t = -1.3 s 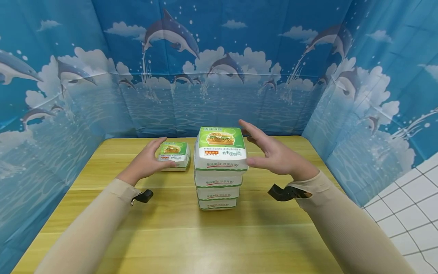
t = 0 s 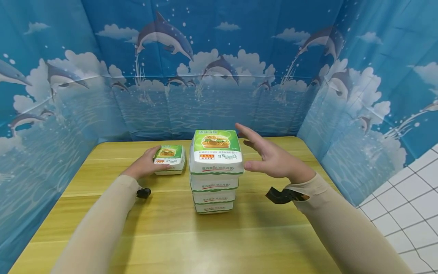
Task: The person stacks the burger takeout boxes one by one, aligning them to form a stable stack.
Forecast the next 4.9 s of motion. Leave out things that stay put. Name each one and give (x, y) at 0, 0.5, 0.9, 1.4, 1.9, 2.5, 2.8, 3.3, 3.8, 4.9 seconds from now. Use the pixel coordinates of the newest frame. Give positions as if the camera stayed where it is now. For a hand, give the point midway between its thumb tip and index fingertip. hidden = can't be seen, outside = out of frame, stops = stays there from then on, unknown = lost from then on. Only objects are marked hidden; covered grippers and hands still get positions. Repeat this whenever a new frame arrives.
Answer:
green and white burger box: (169, 159) (169, 159) (171, 158) (171, 157) (169, 155) (158, 130) (157, 115) (181, 107) (205, 113) (226, 127)
left hand: (173, 155) (170, 156) (170, 157) (170, 157) (167, 153) (150, 129) (146, 114) (164, 103) (185, 106) (207, 117)

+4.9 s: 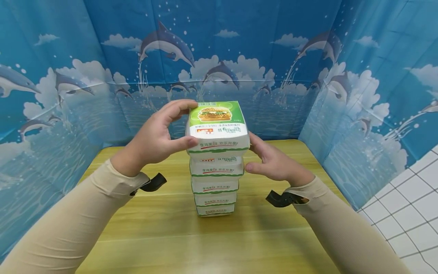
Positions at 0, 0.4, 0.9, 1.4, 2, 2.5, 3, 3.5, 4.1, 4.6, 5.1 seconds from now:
green and white burger box: (218, 126) (219, 130) (219, 131) (219, 132) (219, 132) (219, 132) (220, 132) (219, 133) (220, 135) (220, 132) (219, 131)
right hand: (244, 144) (245, 142) (245, 141) (243, 140) (243, 139) (242, 139) (243, 139) (244, 140) (242, 143) (240, 151) (238, 152)

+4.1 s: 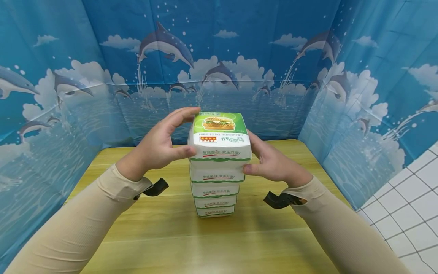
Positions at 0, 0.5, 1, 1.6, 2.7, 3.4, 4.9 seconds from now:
right hand: (241, 144) (239, 152) (238, 153) (238, 150) stops

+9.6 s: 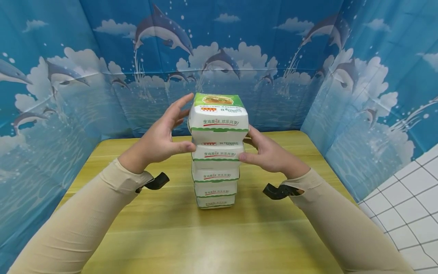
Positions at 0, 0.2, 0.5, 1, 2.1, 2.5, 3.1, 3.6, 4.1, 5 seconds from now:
left hand: (201, 116) (202, 116) (205, 113) (211, 116) stops
right hand: (240, 137) (240, 138) (240, 138) (242, 137) (233, 184) (230, 185) (230, 180) stops

